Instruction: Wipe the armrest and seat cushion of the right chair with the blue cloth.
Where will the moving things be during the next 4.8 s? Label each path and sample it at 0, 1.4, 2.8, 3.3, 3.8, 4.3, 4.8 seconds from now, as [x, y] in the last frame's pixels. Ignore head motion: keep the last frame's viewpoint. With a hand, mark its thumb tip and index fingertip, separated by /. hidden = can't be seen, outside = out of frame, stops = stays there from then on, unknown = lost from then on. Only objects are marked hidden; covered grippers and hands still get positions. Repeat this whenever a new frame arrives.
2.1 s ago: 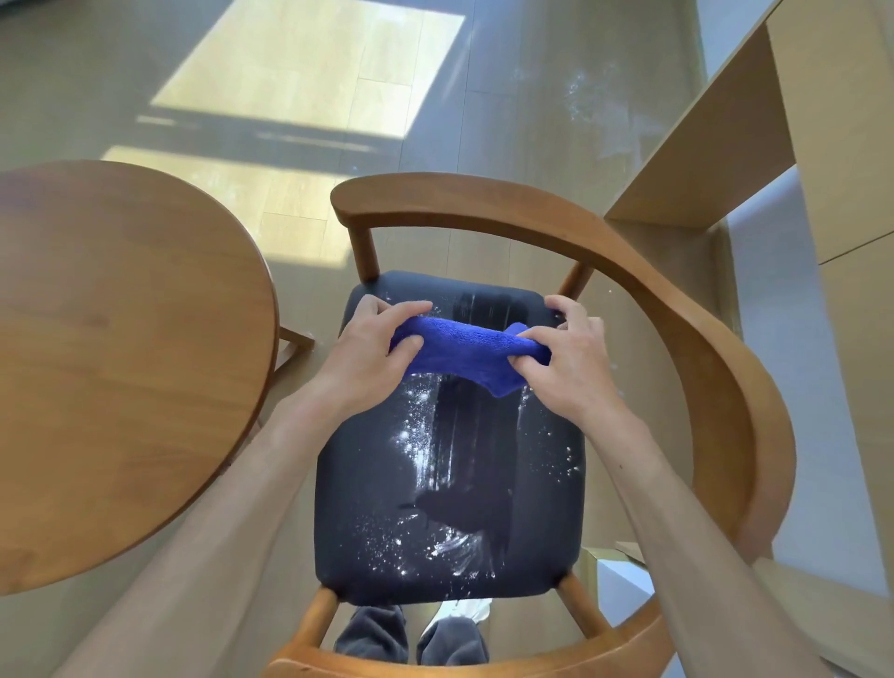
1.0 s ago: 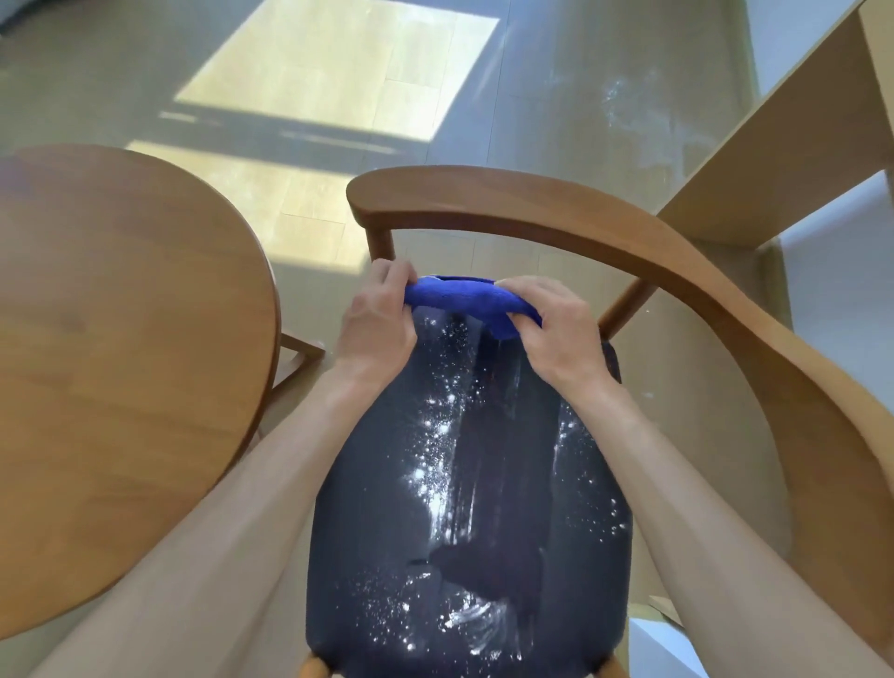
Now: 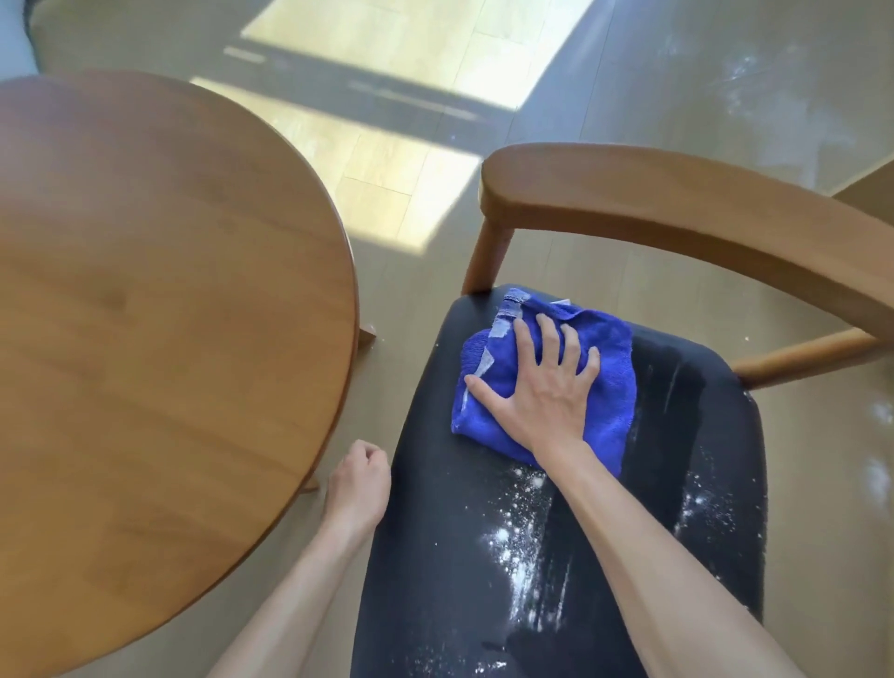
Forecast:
blue cloth: [548, 380] [529, 631] [648, 376] [546, 475] outside [528, 381] [475, 364]
left hand: [373, 455]/[386, 462] [396, 470]/[398, 442] [395, 474]/[406, 446] [396, 472]/[402, 442] [400, 473]/[401, 453] [399, 472]/[404, 455] [341, 463]/[385, 466]
right hand: [472, 375]/[523, 328] [470, 677]/[478, 613] [601, 352]/[649, 333] [498, 471]/[536, 443] outside/[465, 667] [490, 374]/[523, 345] [424, 366]/[458, 336]

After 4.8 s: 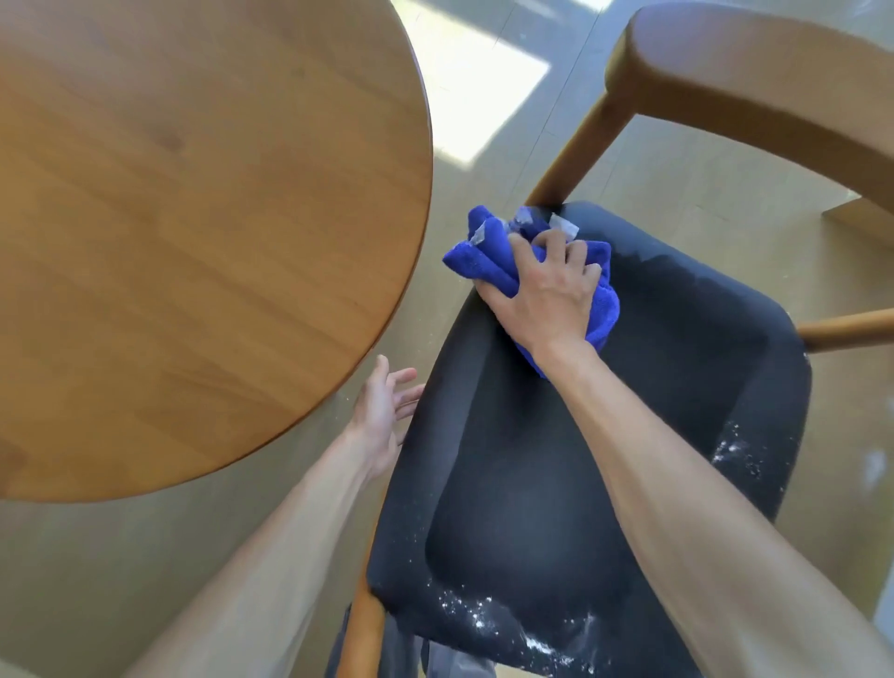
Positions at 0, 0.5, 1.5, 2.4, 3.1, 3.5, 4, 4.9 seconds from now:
blue cloth: [535, 280] [457, 432] [499, 366] [452, 580] [669, 662] [582, 639] [472, 613] [704, 597]
left hand: [384, 358]/[423, 369] [350, 381]/[397, 393] [336, 434]/[378, 451] [369, 441]/[399, 458] [388, 440]/[407, 454] [393, 445]/[409, 458] [392, 450]/[412, 467] [596, 509]/[591, 434]
right hand: [482, 273]/[520, 248] [413, 447]/[433, 413] [450, 362]/[488, 346] [426, 615]/[422, 571] outside [571, 664]/[542, 668] [467, 646]/[437, 640] [662, 594]/[701, 554]

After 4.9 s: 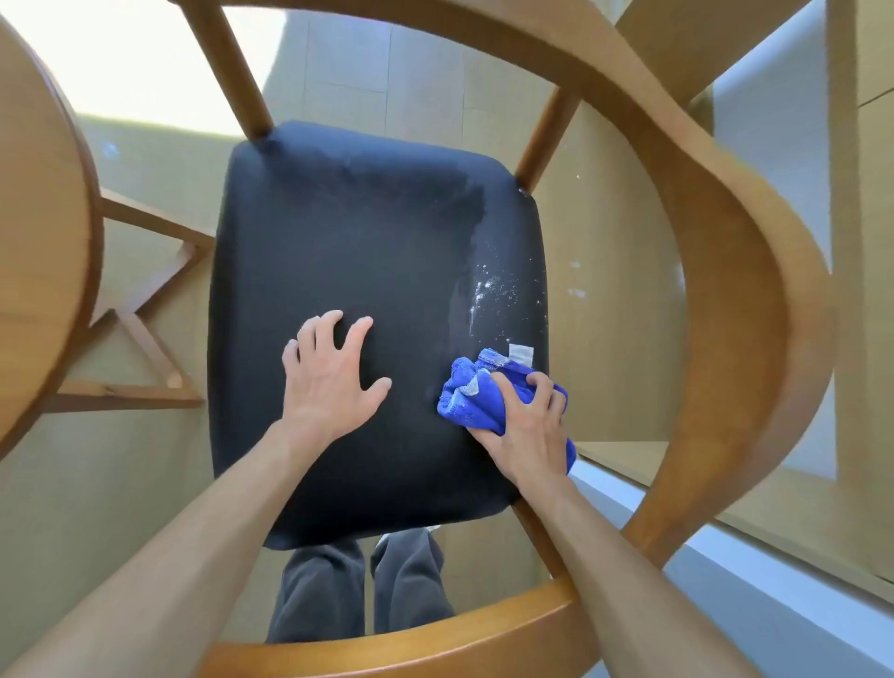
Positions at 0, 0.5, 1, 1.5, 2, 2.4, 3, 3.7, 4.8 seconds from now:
blue cloth: [503, 405] [506, 399] [509, 278] [512, 228] [461, 353] [448, 404] [522, 249] [493, 235] [354, 152]
left hand: [386, 374]/[362, 317] [409, 396]/[388, 321] [407, 400]/[386, 325] [410, 390]/[391, 317] [401, 387]/[387, 316] [361, 379]/[331, 291] [363, 388]/[334, 304] [359, 400]/[331, 319] [357, 408]/[334, 323]
right hand: [470, 418]/[495, 375] [477, 406]/[494, 372] [486, 276]/[507, 243] [480, 220]/[511, 200] [425, 375]/[449, 340] [419, 423]/[430, 380] [513, 218]/[553, 209] [501, 200]/[527, 195] [327, 148]/[352, 114]

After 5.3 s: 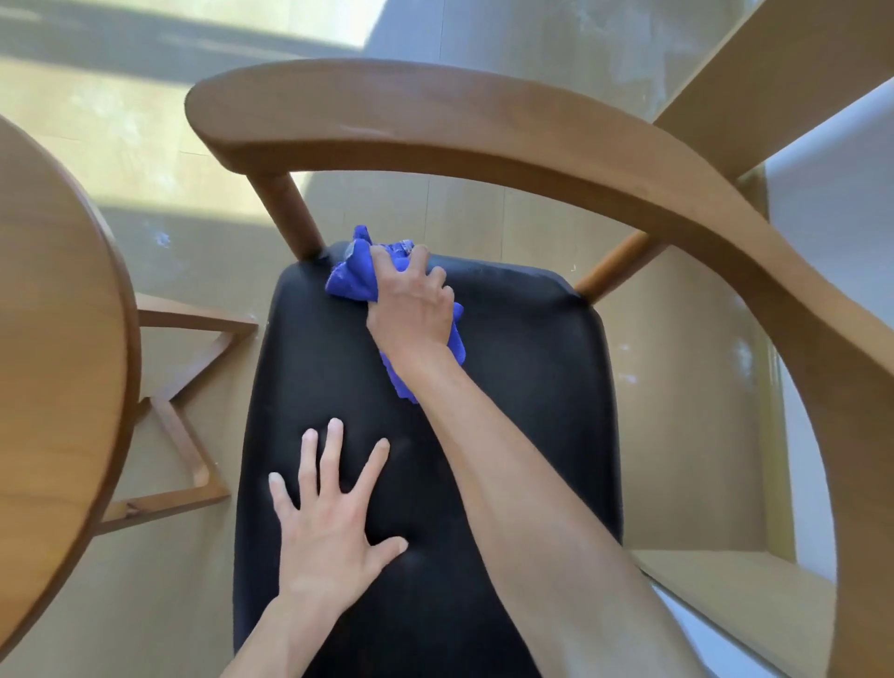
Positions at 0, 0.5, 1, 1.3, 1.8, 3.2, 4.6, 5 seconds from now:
blue cloth: [395, 301] [572, 361] [435, 351] [323, 355] [315, 427] [374, 452] [396, 532] [417, 569]
left hand: [399, 565]/[376, 455] [410, 537]/[380, 435] [307, 490]/[287, 439] [231, 510]/[223, 464] [238, 521]/[233, 474] [209, 526]/[207, 483] [306, 489]/[315, 454] [306, 459]/[288, 465]
right hand: [394, 299]/[387, 252] [561, 341]/[596, 312] [411, 332]/[457, 307] [292, 361]/[333, 322] [318, 476]/[305, 421] [347, 489]/[383, 445] [508, 547]/[542, 561] [522, 572]/[495, 515]

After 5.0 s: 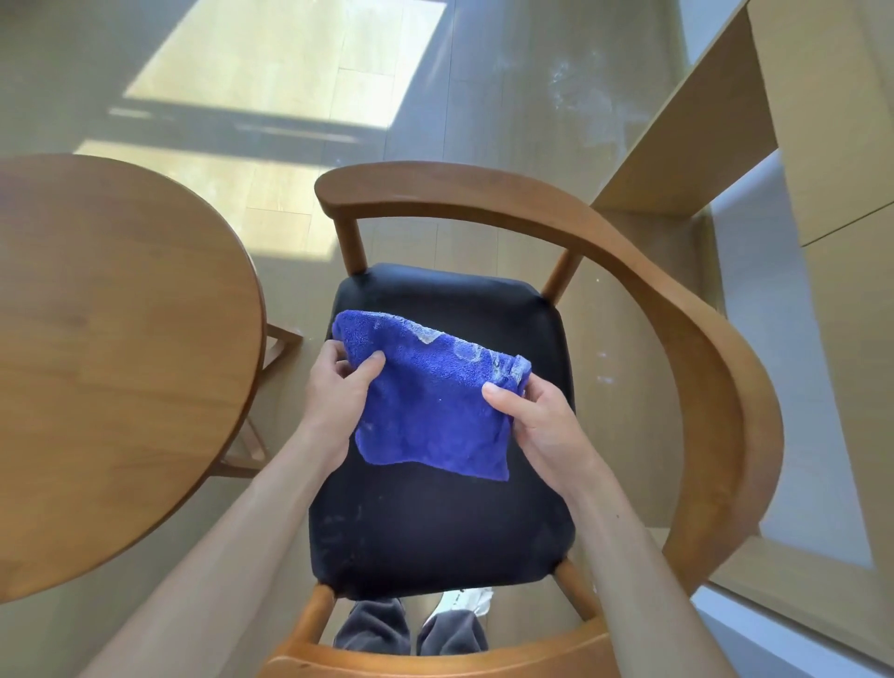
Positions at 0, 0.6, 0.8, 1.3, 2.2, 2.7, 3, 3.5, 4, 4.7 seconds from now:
blue cloth: [433, 397] [455, 357] [480, 350] [466, 313] [461, 297] [456, 299] [454, 298] [462, 287] [470, 296] [453, 318]
left hand: [379, 351]/[371, 352] [405, 339]/[401, 333] [472, 334]/[440, 314] [440, 285]/[446, 278] [440, 262]/[451, 257] [427, 263]/[437, 256] [412, 254]/[421, 248] [353, 225]/[365, 218] [292, 204]/[299, 224] [265, 277]/[300, 249]
right hand: [480, 387]/[469, 369] [488, 345]/[472, 322] [493, 324]/[476, 307] [539, 311]/[501, 272] [491, 312]/[515, 347] [480, 330]/[482, 324] [507, 295]/[492, 312] [571, 301]/[559, 276] [617, 276]/[622, 259] [607, 300]/[613, 264]

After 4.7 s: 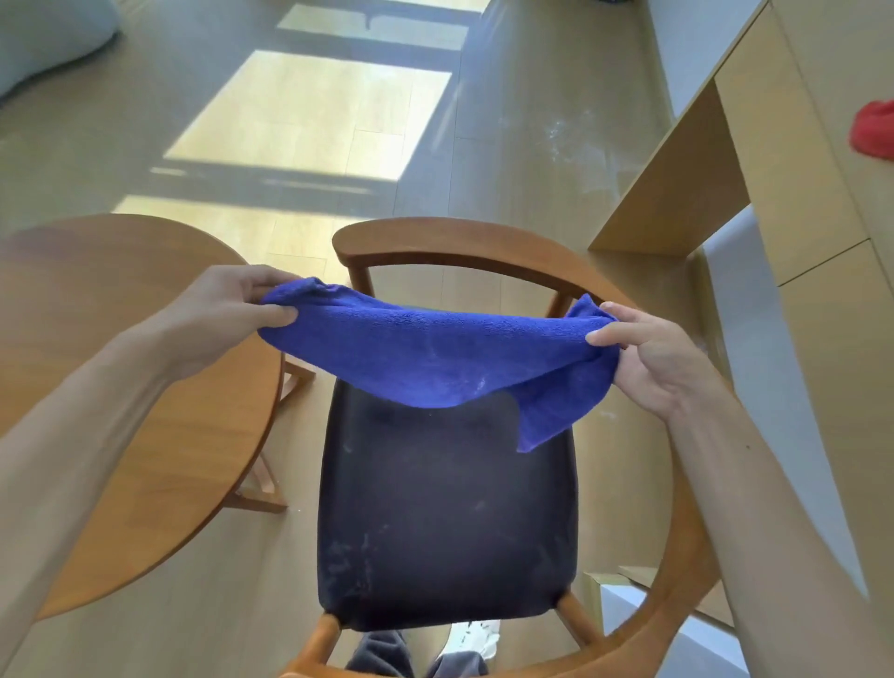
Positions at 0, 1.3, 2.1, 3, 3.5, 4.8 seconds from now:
blue cloth: [450, 354] [453, 360] [453, 339] [463, 370] [463, 382] [474, 374]
left hand: [290, 319]/[320, 296] [301, 285]/[305, 278] [294, 298]/[309, 306] [307, 325]/[282, 325] [372, 343]/[378, 356] [418, 386]/[429, 370]
right hand: [585, 338]/[591, 306] [598, 334]/[600, 330] [591, 330]/[584, 331] [588, 350]/[577, 353] [552, 348]/[545, 362] [535, 396]/[506, 377]

